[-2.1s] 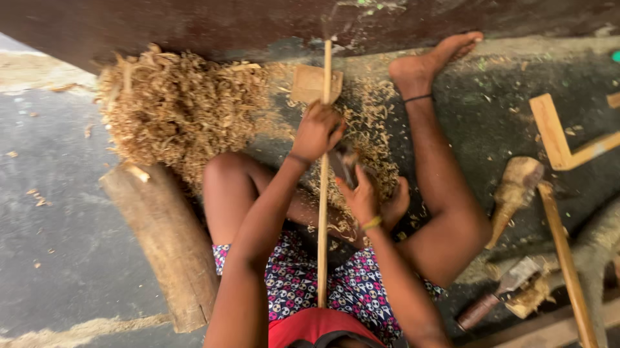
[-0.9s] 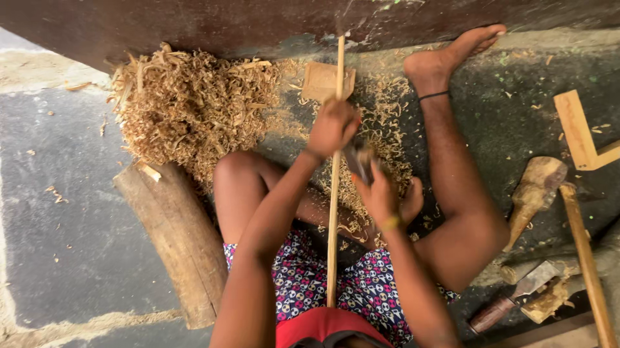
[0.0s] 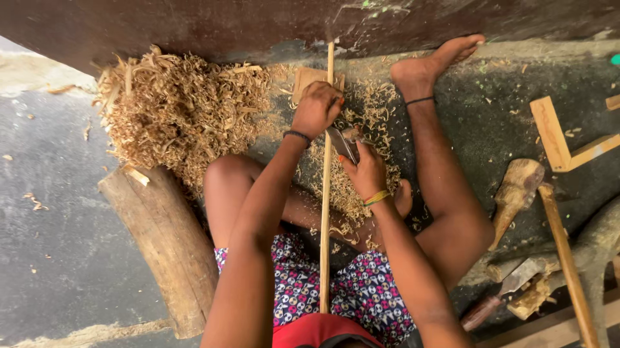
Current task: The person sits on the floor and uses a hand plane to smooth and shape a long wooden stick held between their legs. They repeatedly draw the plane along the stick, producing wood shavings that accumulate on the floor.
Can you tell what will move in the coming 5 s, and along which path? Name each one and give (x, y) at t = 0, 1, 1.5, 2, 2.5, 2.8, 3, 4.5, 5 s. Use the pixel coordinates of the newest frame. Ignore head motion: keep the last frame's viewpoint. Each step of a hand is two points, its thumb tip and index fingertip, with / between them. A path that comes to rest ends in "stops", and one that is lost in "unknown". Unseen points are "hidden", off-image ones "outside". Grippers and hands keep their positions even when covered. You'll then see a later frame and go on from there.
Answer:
metal hand plane: (342, 138) (347, 129) (347, 197) (340, 175) (346, 133) (329, 221) (332, 213) (343, 123) (331, 209)
left hand: (337, 101)/(340, 97) (345, 92)/(344, 91) (346, 160)/(343, 162) (333, 139)/(333, 136) (348, 95)/(345, 99) (333, 184)/(327, 180) (331, 181)/(327, 177) (345, 86)/(347, 88) (338, 172)/(334, 171)
right hand: (342, 155)/(355, 140) (344, 152)/(356, 134) (342, 215)/(352, 204) (341, 191)/(351, 166) (344, 154)/(357, 136) (323, 236)/(337, 214) (326, 234)/(341, 208) (341, 141)/(355, 123) (324, 225)/(335, 214)

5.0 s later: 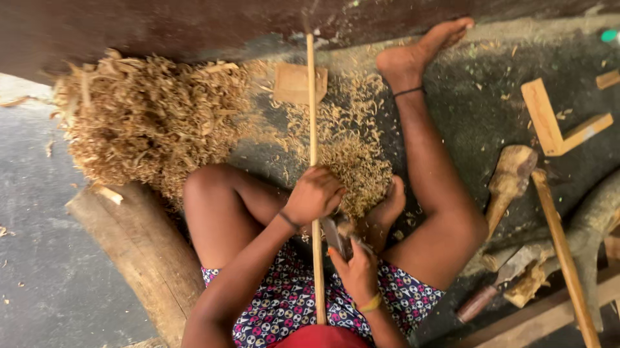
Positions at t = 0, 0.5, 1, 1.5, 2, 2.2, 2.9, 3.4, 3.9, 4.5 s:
metal hand plane: (336, 229) (337, 189) (338, 179) (338, 148) (333, 192) (337, 195) (348, 170) (355, 166) (339, 161) (340, 122)
left hand: (341, 190)/(337, 189) (327, 153)/(324, 154) (346, 143)/(342, 144) (341, 105)/(340, 104) (336, 155)/(335, 156) (338, 158)/(334, 159) (355, 129)/(353, 134) (359, 132)/(357, 130) (342, 121)/(343, 125) (342, 79)/(344, 81)
right hand: (330, 247)/(341, 234) (336, 205)/(349, 179) (333, 199)/(344, 191) (338, 167)/(351, 156) (330, 212)/(346, 185) (335, 214)/(350, 187) (343, 187)/(351, 171) (348, 185)/(355, 179) (335, 181)/(346, 174) (336, 140)/(349, 134)

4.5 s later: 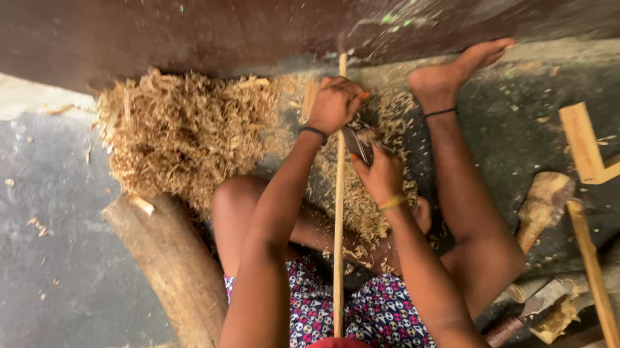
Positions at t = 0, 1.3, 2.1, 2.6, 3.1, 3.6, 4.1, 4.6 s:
metal hand plane: (356, 138) (354, 170) (360, 137) (354, 248) (354, 145) (354, 227) (376, 236) (366, 226)
left hand: (361, 95)/(363, 97) (355, 131)/(352, 134) (364, 92)/(364, 92) (357, 209)/(350, 210) (354, 102)/(350, 104) (372, 188)/(364, 185) (381, 200)/(386, 196) (380, 203)/(366, 183)
right hand: (352, 157)/(365, 150) (351, 191)/(363, 181) (355, 153)/(369, 147) (348, 264)/(363, 241) (353, 160)/(365, 157) (352, 233)/(358, 223) (398, 262)/(365, 248) (381, 225)/(348, 238)

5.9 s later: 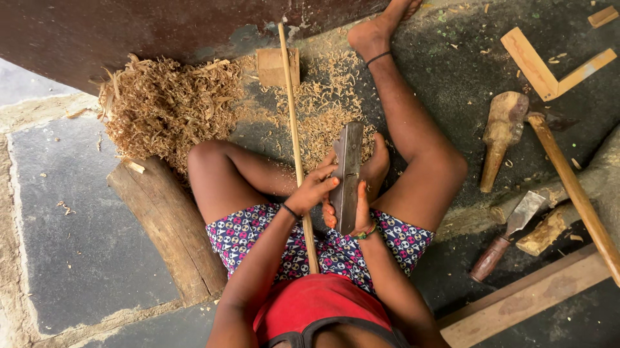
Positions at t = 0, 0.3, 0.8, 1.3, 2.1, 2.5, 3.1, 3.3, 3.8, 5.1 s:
metal hand plane: (348, 178) (345, 179) (342, 175) (332, 174) (319, 194) (315, 175) (316, 176) (317, 176) (313, 180) (313, 126)
left hand: (338, 180)/(346, 169) (339, 177)/(346, 172) (339, 174)/(341, 164) (320, 160)/(333, 165) (302, 166)/(291, 149) (311, 150)/(294, 135) (319, 157)/(308, 146) (321, 156)/(315, 151) (318, 162)/(318, 158) (311, 107)/(313, 110)
right hand: (368, 183)/(327, 199) (364, 184)/(325, 197) (359, 181)/(325, 196) (351, 195)/(330, 190) (323, 225)/(335, 207) (319, 206)/(334, 185) (315, 206)/(331, 188) (311, 206)/(328, 177) (309, 209)/(326, 179) (312, 150)/(322, 134)

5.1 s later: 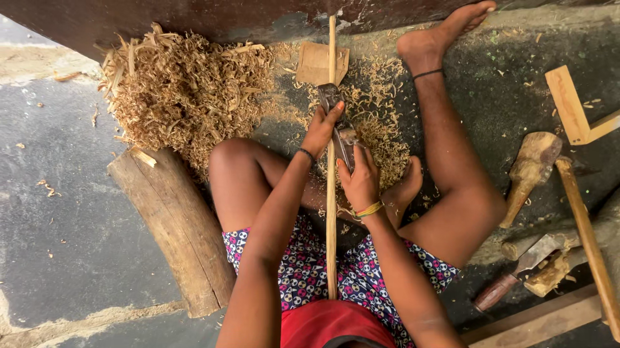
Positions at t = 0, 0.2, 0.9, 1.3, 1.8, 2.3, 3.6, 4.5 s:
metal hand plane: (340, 128) (340, 147) (341, 116) (339, 155) (342, 97) (335, 167) (344, 137) (345, 182)
left hand: (340, 104)/(338, 104) (341, 127)/(337, 123) (341, 97)/(340, 99) (339, 136)/(339, 132) (342, 79)/(338, 88) (335, 146)/(297, 118) (344, 103)/(347, 101) (352, 144)/(349, 142)
right hand: (340, 159)/(353, 143) (339, 181)/(354, 162) (342, 148)/(356, 126) (338, 189)/(352, 167) (340, 131)/(352, 109) (338, 197)/(350, 174) (344, 159)/(354, 138) (343, 206)/(350, 197)

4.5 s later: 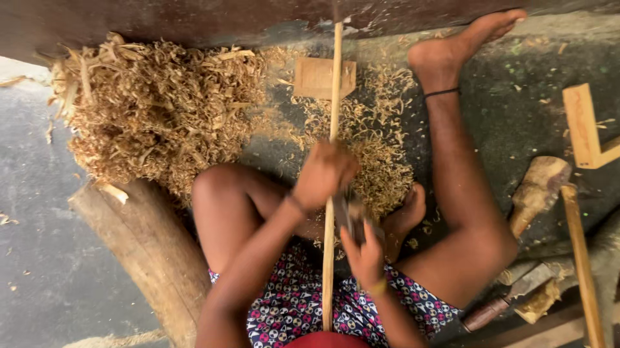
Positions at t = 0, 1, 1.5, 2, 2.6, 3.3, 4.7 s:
metal hand plane: (347, 208) (352, 186) (348, 191) (353, 145) (349, 223) (352, 136) (368, 201)
left hand: (357, 167)/(354, 165) (359, 144)/(355, 144) (352, 149)/(351, 150) (353, 97)/(356, 97) (356, 186)/(353, 183) (353, 88)/(354, 89) (343, 176)/(338, 155)
right hand: (343, 232)/(351, 221) (348, 210)/(357, 198) (344, 215)/(353, 203) (351, 169)/(361, 158) (342, 245)/(360, 225) (350, 158)/(361, 147) (390, 227)/(361, 213)

